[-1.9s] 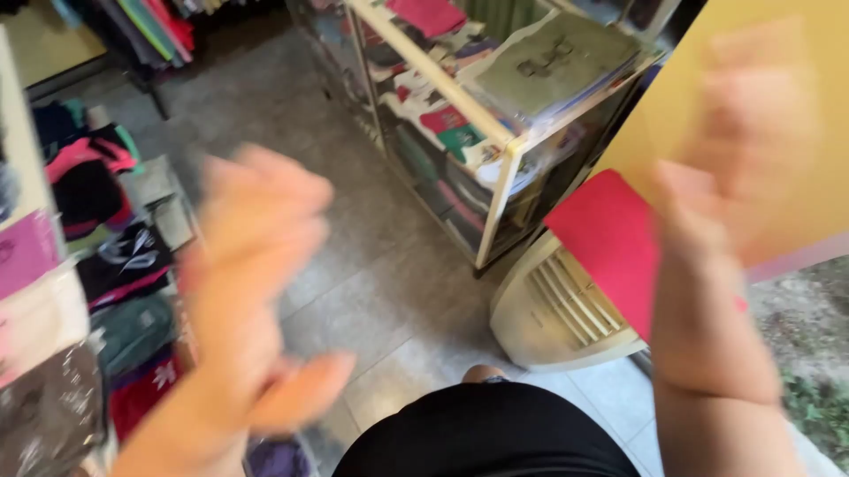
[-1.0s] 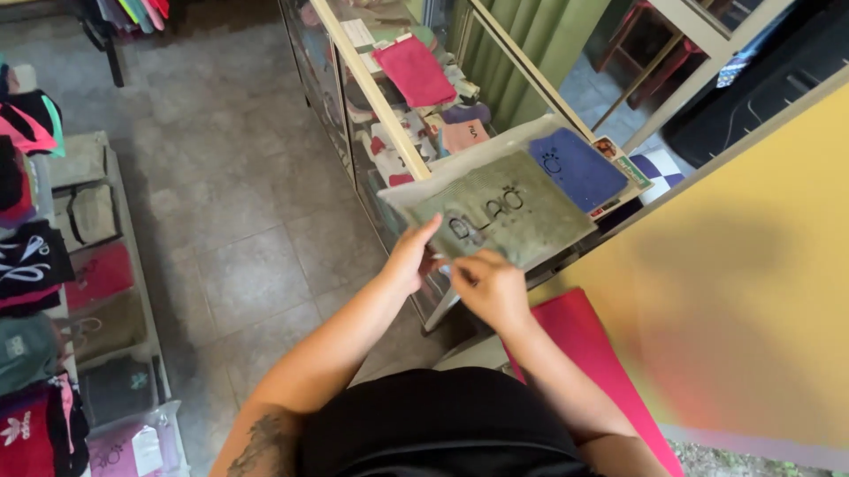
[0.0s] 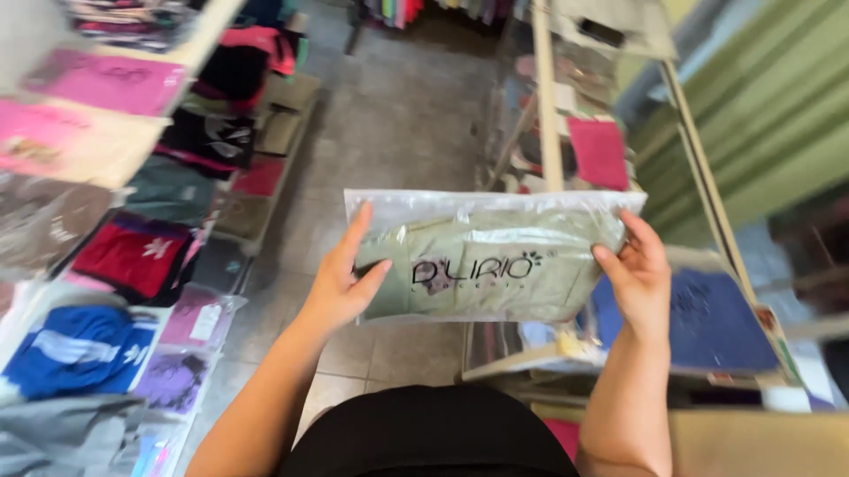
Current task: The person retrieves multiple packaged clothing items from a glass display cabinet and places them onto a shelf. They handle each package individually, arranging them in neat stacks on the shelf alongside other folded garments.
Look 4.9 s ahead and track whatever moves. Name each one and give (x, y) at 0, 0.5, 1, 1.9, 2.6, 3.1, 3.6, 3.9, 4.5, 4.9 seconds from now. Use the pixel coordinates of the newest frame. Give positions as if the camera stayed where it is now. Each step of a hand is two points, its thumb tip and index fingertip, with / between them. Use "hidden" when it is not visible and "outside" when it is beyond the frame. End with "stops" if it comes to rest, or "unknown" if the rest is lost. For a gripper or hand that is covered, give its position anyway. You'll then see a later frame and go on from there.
olive green garment in plastic bag: (484, 261) (338, 319) outside outside outside outside outside outside outside outside
left hand: (382, 264)/(364, 208) (198, 384)/(195, 351) outside outside outside unknown
right hand: (598, 250)/(627, 213) (462, 258)/(463, 216) (260, 380)/(230, 351) outside outside outside outside outside outside outside

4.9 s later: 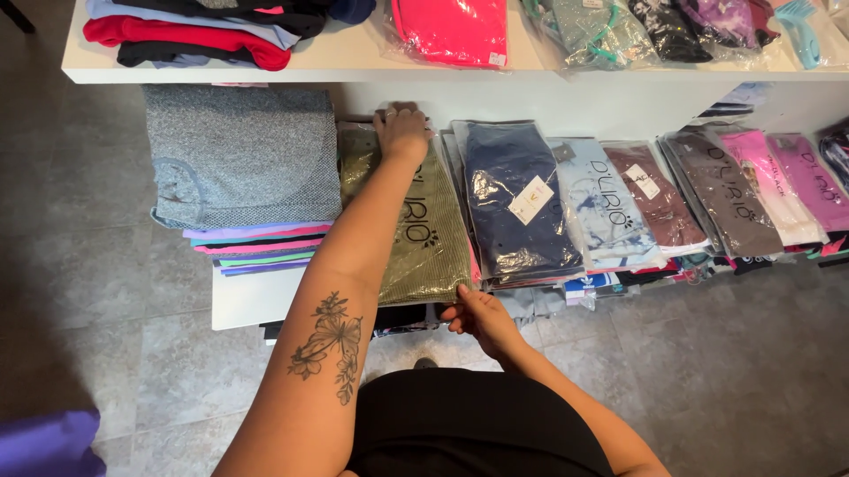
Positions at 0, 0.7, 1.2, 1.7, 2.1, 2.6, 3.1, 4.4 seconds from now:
olive green garment in plastic bag: (406, 215) (400, 213) (399, 209) (384, 210) stops
left hand: (429, 130)/(419, 124) (422, 130)/(413, 127) (420, 127)/(407, 120) (434, 153)/(407, 116) (423, 161)/(398, 128) (424, 164)/(398, 129) (424, 167)/(399, 131) (426, 172)/(401, 133)
right hand: (460, 284)/(456, 303) (459, 285)/(444, 303) (459, 279)/(445, 310) (390, 278)/(385, 252) (373, 294)/(357, 252) (374, 297)/(357, 257) stops

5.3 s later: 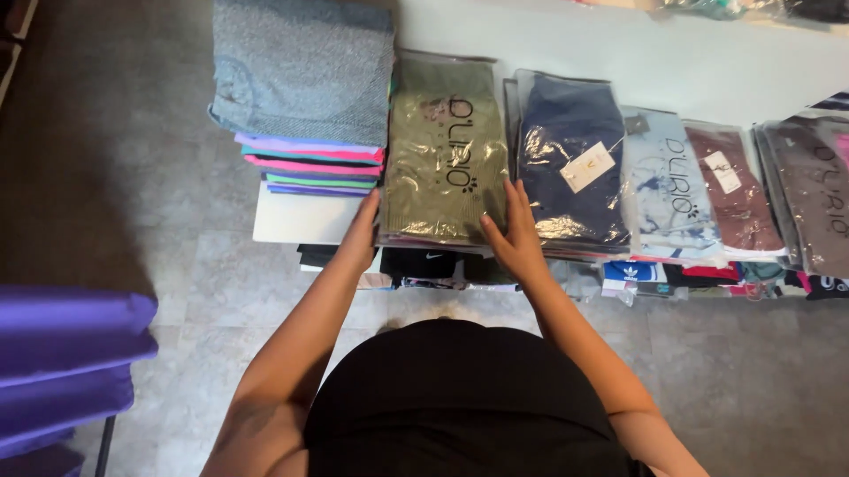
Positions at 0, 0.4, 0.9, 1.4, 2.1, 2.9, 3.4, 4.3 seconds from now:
left hand: (384, 180)/(379, 181) (393, 181)/(391, 195) (384, 179)/(399, 185) (372, 267)/(385, 271) (640, 404)/(643, 416) (530, 303)/(537, 300) (508, 281)/(507, 275) (532, 238)/(511, 249)
right hand: (480, 222)/(505, 179) (477, 219)/(491, 185) (477, 217)/(495, 182) (554, 312)/(546, 331) outside (723, 422)/(708, 417) (654, 166)/(645, 163) (600, 98)/(578, 123)

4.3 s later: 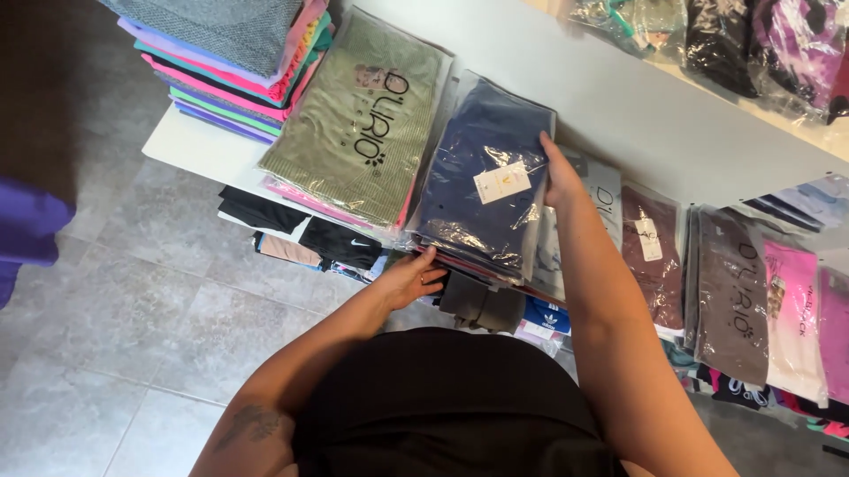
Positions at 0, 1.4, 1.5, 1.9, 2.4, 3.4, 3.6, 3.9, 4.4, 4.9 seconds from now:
light blue tie-dye garment in plastic bag: (590, 212) (575, 231) stops
left hand: (434, 244)/(422, 254) (521, 296)/(509, 305) (534, 287)/(521, 301) (538, 276)/(522, 291) (537, 277)/(523, 293) (535, 288)/(522, 300) (536, 287)/(523, 300) (535, 289)/(522, 300) (528, 288)/(518, 299) (489, 380)/(482, 379)
right hand: (539, 126)/(520, 149) (604, 195)/(628, 204) (603, 201)/(627, 210) (604, 197)/(624, 202) (647, 220)/(671, 215) (686, 268)/(696, 252) (685, 266)/(694, 251) (685, 261)/(694, 249) (617, 264)/(645, 250) (569, 456)/outside

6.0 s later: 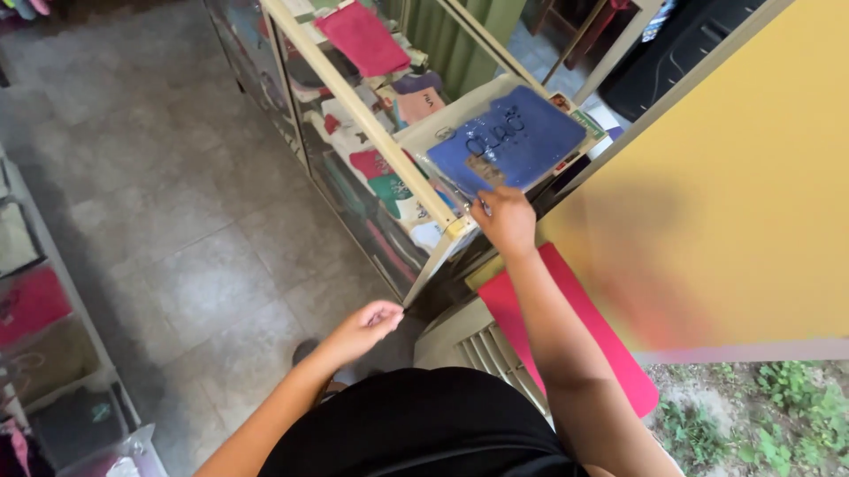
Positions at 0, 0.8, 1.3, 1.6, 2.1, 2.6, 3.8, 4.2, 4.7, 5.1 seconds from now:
royal blue garment in plastic bag: (504, 142) (453, 182) (410, 135) (355, 149) (296, 241) (220, 473) outside outside outside outside
left hand: (399, 317)/(401, 309) (405, 157)/(399, 157) (324, 160)/(276, 104) (254, 200)/(216, 153) (190, 321)/(151, 318) outside outside unknown
right hand: (475, 203)/(480, 198) (518, 144)/(533, 129) (509, 122)/(522, 81) (467, 124)/(483, 69) (406, 145)/(410, 124) (202, 264)/(158, 227) outside outside outside outside

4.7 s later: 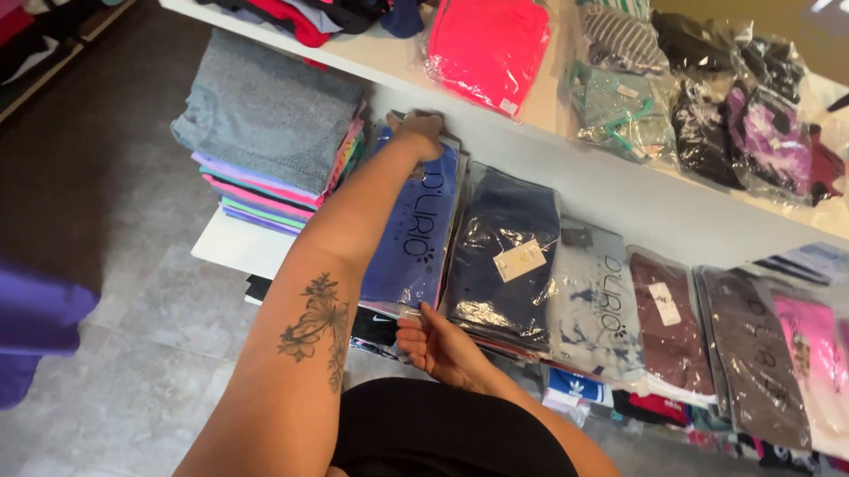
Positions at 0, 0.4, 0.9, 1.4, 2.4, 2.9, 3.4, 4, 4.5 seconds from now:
royal blue garment in plastic bag: (409, 219) (401, 225) (386, 213) (390, 215) (389, 220) (389, 220) (393, 220) (384, 230) hidden
left hand: (442, 146)/(437, 129) (444, 151)/(440, 124) (442, 185)/(443, 157) (445, 190)/(445, 159) (446, 193)/(445, 161) (446, 192)/(444, 161) (448, 190)/(449, 158) (386, 343)/(400, 339) outside
right hand: (424, 303)/(401, 324) (415, 325)/(398, 365) (351, 291)/(345, 250) (352, 295)/(345, 254) (351, 299)/(345, 258) (348, 301)/(335, 272) (354, 296)/(339, 273) outside/(515, 461) outside

